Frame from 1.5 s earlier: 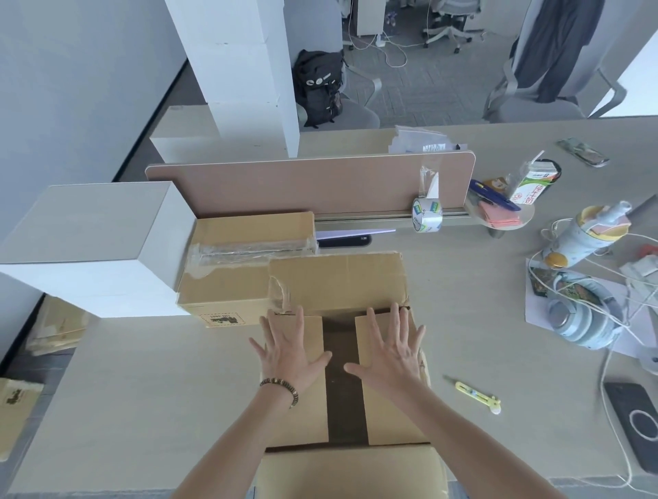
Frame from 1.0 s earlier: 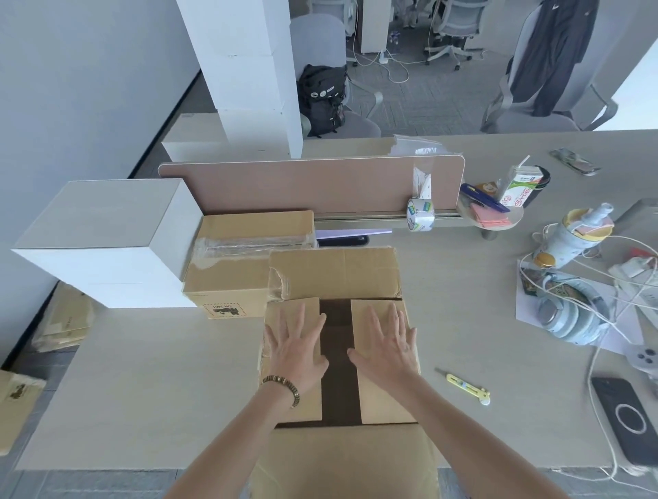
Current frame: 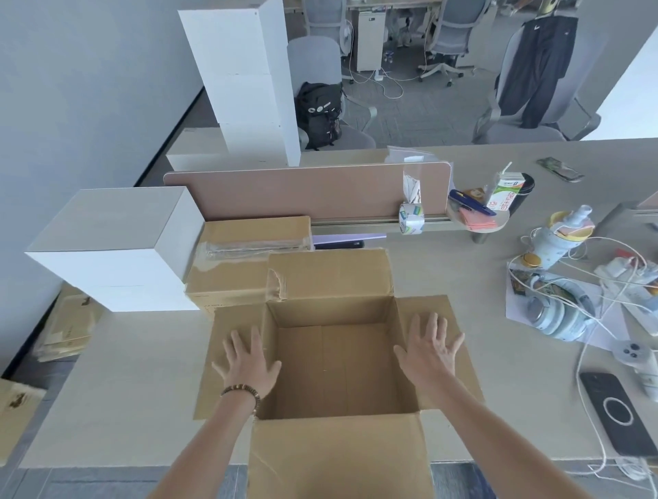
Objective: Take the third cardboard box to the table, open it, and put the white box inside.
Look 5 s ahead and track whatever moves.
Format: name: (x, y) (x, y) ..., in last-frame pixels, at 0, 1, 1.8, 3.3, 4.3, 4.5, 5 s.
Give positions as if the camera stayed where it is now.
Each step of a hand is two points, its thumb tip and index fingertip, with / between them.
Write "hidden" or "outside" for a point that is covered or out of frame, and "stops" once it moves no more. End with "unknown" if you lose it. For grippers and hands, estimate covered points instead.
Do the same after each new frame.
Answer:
brown cardboard box: (335, 358) (327, 358) (325, 409) stops
white box: (115, 233) (115, 233) (115, 233) (97, 211) (331, 312) (336, 327) (332, 339)
left hand: (278, 360)/(251, 327) (277, 358)/(252, 330) (122, 303)/(82, 292) (42, 257)/(46, 243) (279, 377)/(274, 352) (286, 403)/(282, 388) (287, 401)/(270, 371)
right hand: (399, 342)/(418, 315) (385, 339)/(407, 311) (181, 285)/(203, 254) (128, 253)/(158, 225) (381, 375)/(403, 351) (391, 393)/(409, 377) (374, 401)/(404, 373)

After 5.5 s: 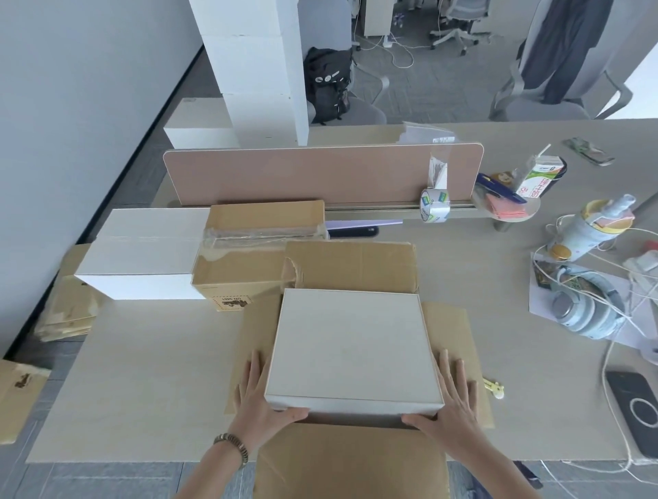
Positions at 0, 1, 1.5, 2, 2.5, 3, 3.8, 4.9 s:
brown cardboard box: (350, 427) (352, 372) (351, 368) (349, 368) (351, 372) (347, 360) (350, 349) (350, 345)
left hand: (306, 412)/(273, 349) (233, 351)/(216, 344) (309, 368)/(307, 340) (307, 379)/(302, 345) (252, 440)/(256, 399) (261, 419)/(240, 372) (306, 358)/(287, 328) (288, 260)/(274, 258)
right hand: (404, 419)/(433, 353) (464, 355)/(486, 332) (388, 374)/(384, 347) (390, 380)/(387, 353) (451, 448)/(449, 410) (432, 424)/(464, 388) (400, 361)/(424, 336) (393, 283)/(417, 272)

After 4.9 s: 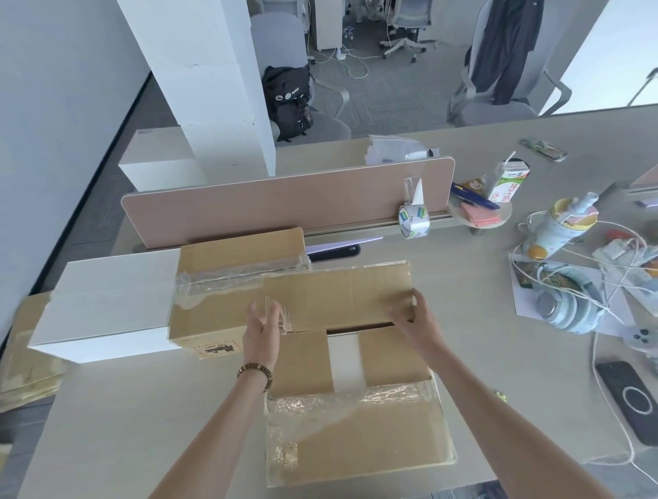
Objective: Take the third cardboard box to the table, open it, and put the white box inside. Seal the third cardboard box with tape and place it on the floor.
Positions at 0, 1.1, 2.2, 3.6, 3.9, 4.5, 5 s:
brown cardboard box: (350, 381) (351, 392) (354, 396) (360, 384) stops
roll of clear tape: (413, 220) (413, 220) (413, 220) (414, 219) (418, 220) (430, 221) (440, 223)
left hand: (274, 302)/(257, 300) (300, 364)/(270, 343) (300, 369)/(269, 342) (408, 192)/(397, 187) (412, 180)/(404, 180) (415, 180)/(411, 177) (417, 176)/(415, 173)
right hand: (386, 310)/(407, 293) (394, 353)/(403, 327) (400, 353)/(403, 323) (416, 213)/(422, 214) (426, 214)/(428, 226) (442, 207)/(457, 217) (454, 204)/(463, 221)

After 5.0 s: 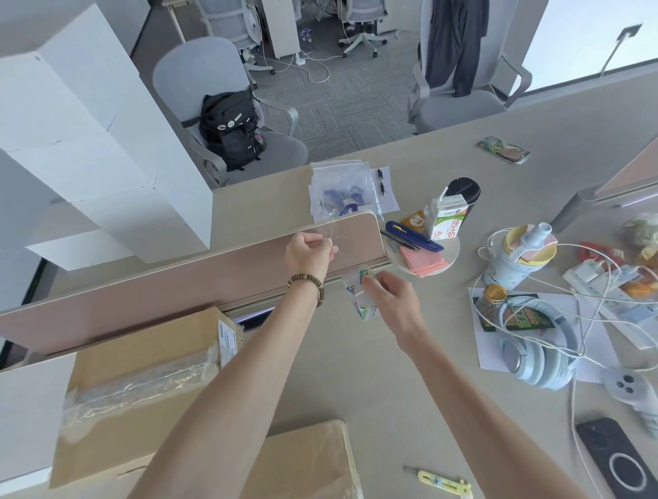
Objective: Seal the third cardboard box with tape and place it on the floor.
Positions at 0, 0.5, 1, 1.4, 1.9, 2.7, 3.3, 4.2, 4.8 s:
brown cardboard box: (303, 465) (303, 465) (303, 465) (303, 465) (303, 465) (303, 465) (303, 465) outside outside
roll of clear tape: (362, 294) (368, 315) (299, 402) outside outside outside outside outside outside
left hand: (326, 243)/(321, 240) (333, 252)/(328, 253) (219, 358)/(214, 363) outside outside outside outside outside outside
right hand: (366, 280)/(381, 298) (372, 301)/(383, 317) (290, 387)/(306, 399) (232, 498)/outside outside outside outside outside outside

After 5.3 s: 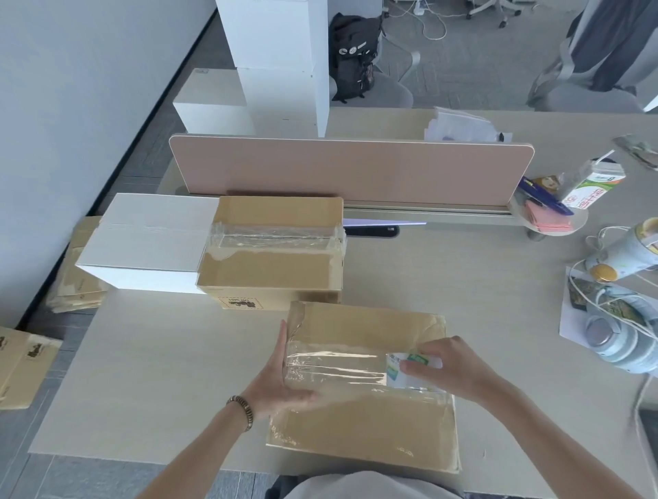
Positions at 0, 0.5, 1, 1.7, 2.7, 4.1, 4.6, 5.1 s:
brown cardboard box: (365, 383) (365, 382) (366, 382) (366, 382) (366, 378) (313, 393) stops
roll of clear tape: (411, 370) (433, 372) (468, 376) (471, 384) (472, 382) (446, 388) (448, 385) (452, 388)
left hand: (321, 399)/(283, 319) (321, 400)/(285, 320) (322, 400)/(287, 320) (325, 398)/(291, 320) (465, 402)/(435, 333) (401, 408)/(391, 349) stops
right hand: (399, 362)/(433, 380) (427, 357)/(463, 376) (455, 352)/(501, 367) (461, 357)/(498, 380) (461, 359)/(495, 382) (432, 378)/(457, 376) (446, 382)/(464, 385) (452, 379)/(456, 384)

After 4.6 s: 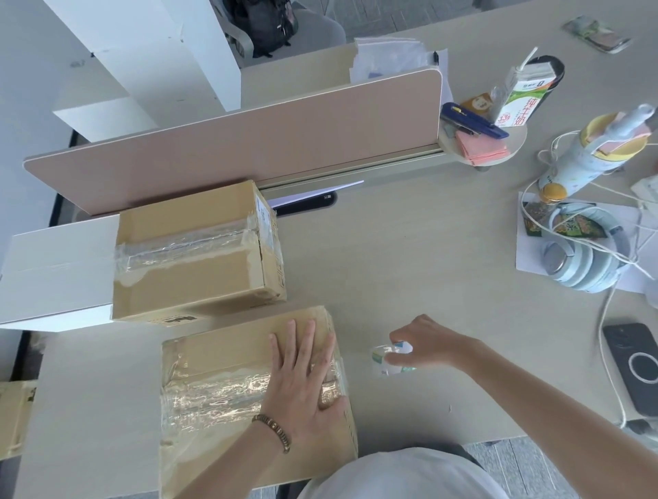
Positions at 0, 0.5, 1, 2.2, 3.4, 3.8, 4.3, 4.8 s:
brown cardboard box: (257, 399) (258, 398) (258, 398) (288, 396) stops
roll of clear tape: (394, 358) (402, 357) (415, 353) stops
yellow utility knife: (458, 364) (458, 364) (458, 364) (458, 364) (449, 388) (410, 392) (381, 372) (374, 373)
left hand: (343, 398)/(328, 338) (342, 396)/(328, 337) (341, 399)/(329, 339) (394, 354)/(406, 335) (400, 349)/(406, 344) (403, 352)/(407, 343) (396, 355)/(406, 341) (393, 353)/(404, 342)
right hand: (390, 356)/(411, 353) (399, 349)/(408, 351) (402, 353)/(422, 346) (444, 358)/(449, 332) (444, 405)/(444, 397) (400, 394)/(403, 382) (387, 379)/(380, 363) (384, 377)/(378, 368)

